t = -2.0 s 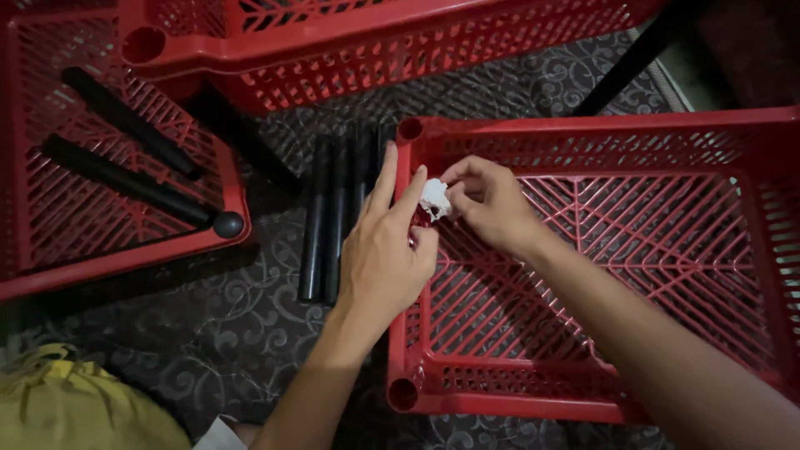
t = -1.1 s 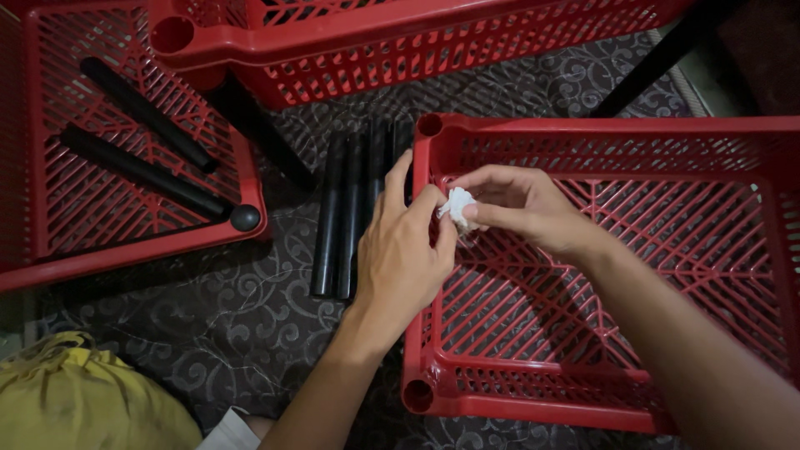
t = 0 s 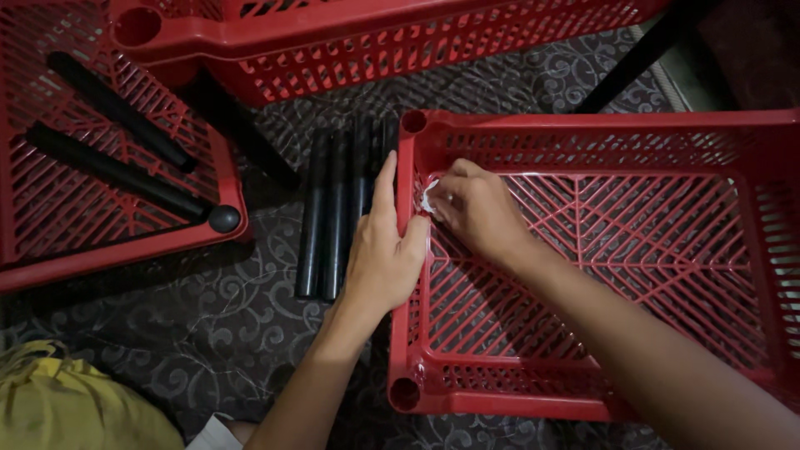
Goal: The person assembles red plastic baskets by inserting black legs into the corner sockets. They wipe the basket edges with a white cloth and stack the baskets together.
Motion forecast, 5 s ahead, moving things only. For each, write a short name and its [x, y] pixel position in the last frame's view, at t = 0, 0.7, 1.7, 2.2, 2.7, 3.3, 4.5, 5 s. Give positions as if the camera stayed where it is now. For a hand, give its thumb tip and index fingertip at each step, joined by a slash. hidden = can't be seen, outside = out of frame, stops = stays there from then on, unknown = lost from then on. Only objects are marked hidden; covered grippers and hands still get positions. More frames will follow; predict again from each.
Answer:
red plastic basket: [598, 264] [605, 261] [595, 257] [592, 253] [585, 251] stops
left hand: [415, 217]/[388, 150] [416, 216]/[391, 140] [415, 214]/[388, 141] [412, 211]/[385, 140] [411, 214]/[403, 144] stops
right hand: [432, 202]/[433, 191] [436, 191]/[432, 184] [434, 195]/[433, 189] [436, 217]/[430, 203] [430, 206]/[432, 196] [434, 229]/[427, 219] [432, 208]/[423, 198] [430, 202]/[427, 190]

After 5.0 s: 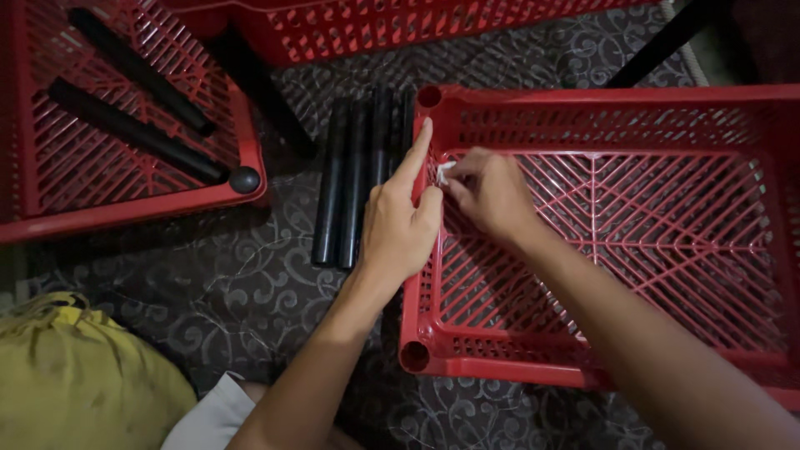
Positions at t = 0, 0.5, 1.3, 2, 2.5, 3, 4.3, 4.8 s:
red plastic basket: [610, 239] [614, 242] [623, 241] stops
small white cloth: [445, 172] [446, 176] [451, 176] [453, 198] [451, 232] [447, 249] [452, 193] [451, 214]
left hand: [427, 190]/[423, 119] [428, 193]/[422, 121] [435, 195]/[432, 120] [438, 195]/[432, 121] [437, 202]/[434, 125] [439, 201]/[435, 126] [442, 195]/[435, 123] [447, 194]/[448, 168]
right hand: [448, 184]/[446, 172] [450, 186]/[448, 177] [454, 187]/[457, 175] [454, 211]/[453, 203] [458, 238]/[456, 227] [462, 254]/[457, 248] [462, 208]/[466, 197] [459, 259]/[464, 246]

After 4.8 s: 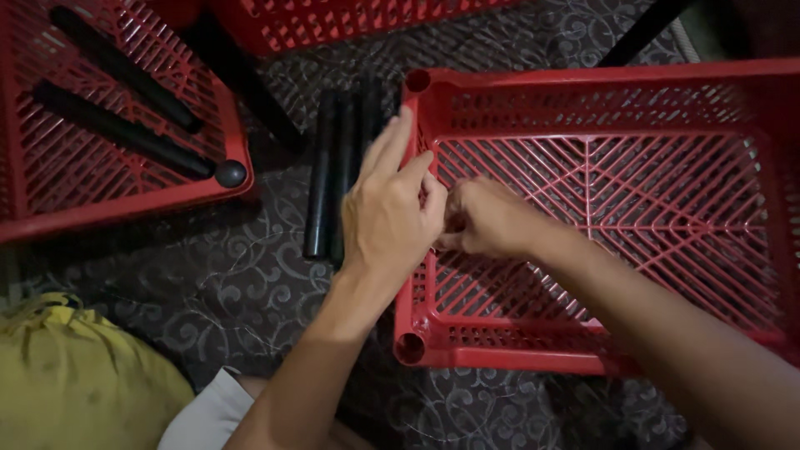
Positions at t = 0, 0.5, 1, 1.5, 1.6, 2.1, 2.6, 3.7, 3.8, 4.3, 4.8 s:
red plastic basket: [605, 222] [619, 236] [605, 224] [591, 236] [582, 235] [575, 188] [604, 193] [611, 190] [613, 185] [615, 195] [613, 193]
small white cloth: [437, 199] [436, 221] [432, 229] [430, 253] [427, 249] [424, 235] [434, 230] [431, 228] [433, 216] [431, 222] [432, 211]
left hand: [428, 177]/[429, 151] [417, 208]/[424, 177] [406, 209]/[414, 179] [409, 209]/[388, 157] [411, 203]/[383, 154] [406, 193]/[399, 164] [422, 207]/[412, 159] [420, 212]/[420, 155] [421, 210]/[422, 157] [422, 213]/[420, 155] [427, 205]/[419, 163]
right hand: [446, 244]/[452, 231] [444, 234]/[447, 223] [437, 245]/[444, 235] [465, 276]/[438, 263] [467, 283]/[421, 262] [485, 271]/[444, 212] [444, 248]/[436, 229] [441, 235]/[437, 223] [441, 221]/[439, 212] [446, 225]/[439, 220] [446, 214]/[444, 202]

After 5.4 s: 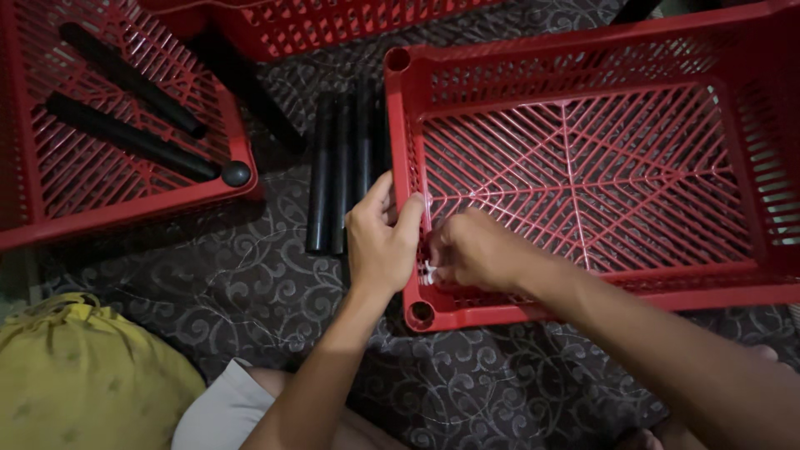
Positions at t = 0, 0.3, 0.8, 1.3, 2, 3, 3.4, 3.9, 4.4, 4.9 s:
red plastic basket: [590, 176] [590, 173] [594, 179] [594, 179] [593, 176] [595, 176] [582, 174] [583, 159] [597, 173] [729, 216]
small white cloth: [428, 273] [426, 252] [430, 279] [435, 285] [431, 287] [436, 273] [421, 86] [421, 89] [456, 167] [773, 301]
left hand: [418, 194]/[416, 167] [419, 195]/[415, 160] [422, 195]/[421, 169] [423, 195]/[420, 167] [420, 201]/[411, 210] [411, 171]/[391, 131] [421, 180]/[386, 109] [420, 185]/[383, 108] [430, 175]/[411, 155] [506, 262]/[517, 267]
right hand: [447, 276]/[443, 268] [443, 255]/[442, 242] [442, 290]/[440, 277] [440, 298]/[436, 293] [430, 287]/[436, 295] [448, 287]/[443, 271] [421, 92]/[433, 83] [418, 101]/[431, 90] [461, 172]/[470, 163] [770, 318]/[782, 294]

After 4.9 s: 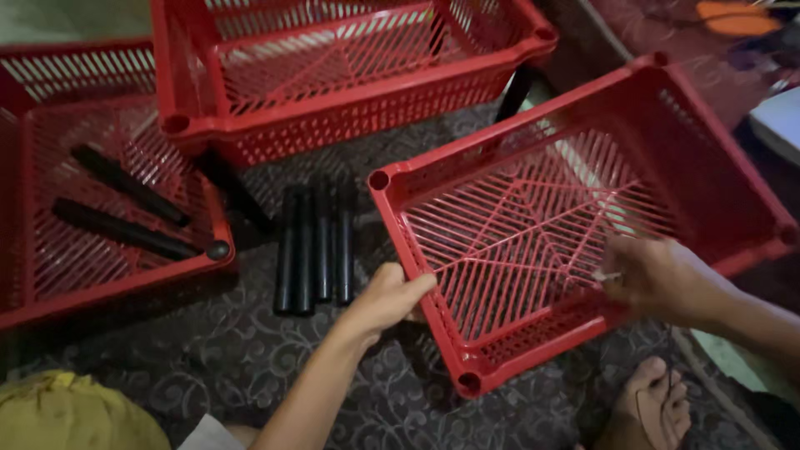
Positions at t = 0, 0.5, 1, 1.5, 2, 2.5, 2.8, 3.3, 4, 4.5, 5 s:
red plastic basket: [556, 222] [629, 144] [553, 136] [519, 155] [530, 182] [530, 193] [528, 196] stops
small white cloth: [604, 275] [705, 195] [583, 266] [531, 280] [452, 285] [451, 287] [453, 290] [460, 319] [470, 328] [473, 332] [477, 322]
left hand: [430, 275]/[442, 281] [495, 285]/[503, 260] [503, 288]/[534, 310] [456, 294]/[435, 284] [455, 330]/[443, 283] [455, 344]/[445, 297] [454, 341]/[442, 307] [455, 340]/[446, 303] [464, 342]/[455, 301] [469, 346]/[449, 289] [469, 349]/[453, 288]
right hand: [610, 289]/[614, 272] [724, 200]/[745, 224] [591, 274]/[596, 268] [543, 294]/[534, 283] [454, 286]/[457, 281] [455, 294]/[459, 286] [460, 299]/[457, 286] [463, 324]/[462, 313] [468, 334]/[465, 327] [475, 340]/[469, 331] [475, 330]/[471, 318]

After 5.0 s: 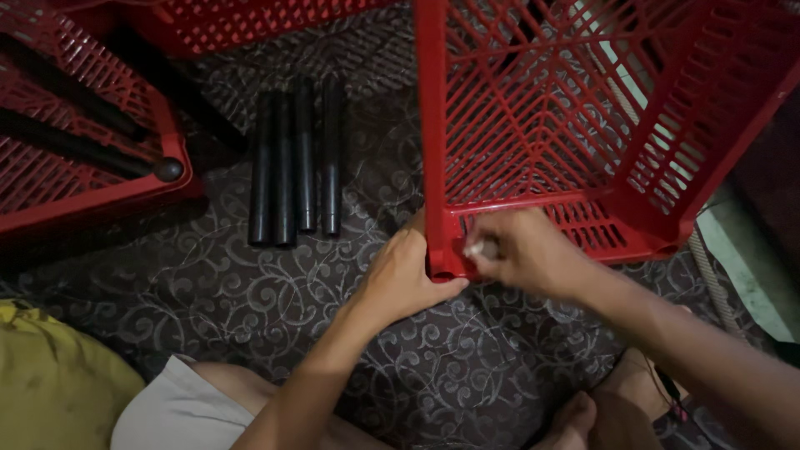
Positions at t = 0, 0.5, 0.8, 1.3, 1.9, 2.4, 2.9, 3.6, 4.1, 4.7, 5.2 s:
small white cloth: [478, 250] [453, 215] [453, 211] [450, 215] [464, 261] [448, 209] [451, 248] [449, 203] [463, 258] [456, 211] [450, 213]
left hand: [463, 283]/[451, 208] [464, 282]/[444, 202] [464, 282]/[447, 207] [467, 281]/[447, 206] [468, 283]/[454, 220] [468, 283]/[450, 210] [470, 278]/[455, 215] [452, 259]/[445, 231] [451, 257]/[450, 225] [449, 242]/[435, 189] [449, 243]/[435, 191]
right hand: [474, 260]/[470, 245] [452, 224]/[445, 207] [470, 220]/[455, 211] [461, 224]/[451, 213] [475, 269]/[465, 266] [452, 211]/[453, 203] [454, 261]/[459, 256] [453, 209]/[454, 203] [473, 266]/[472, 260] [455, 217]/[445, 202] [463, 219]/[456, 207]

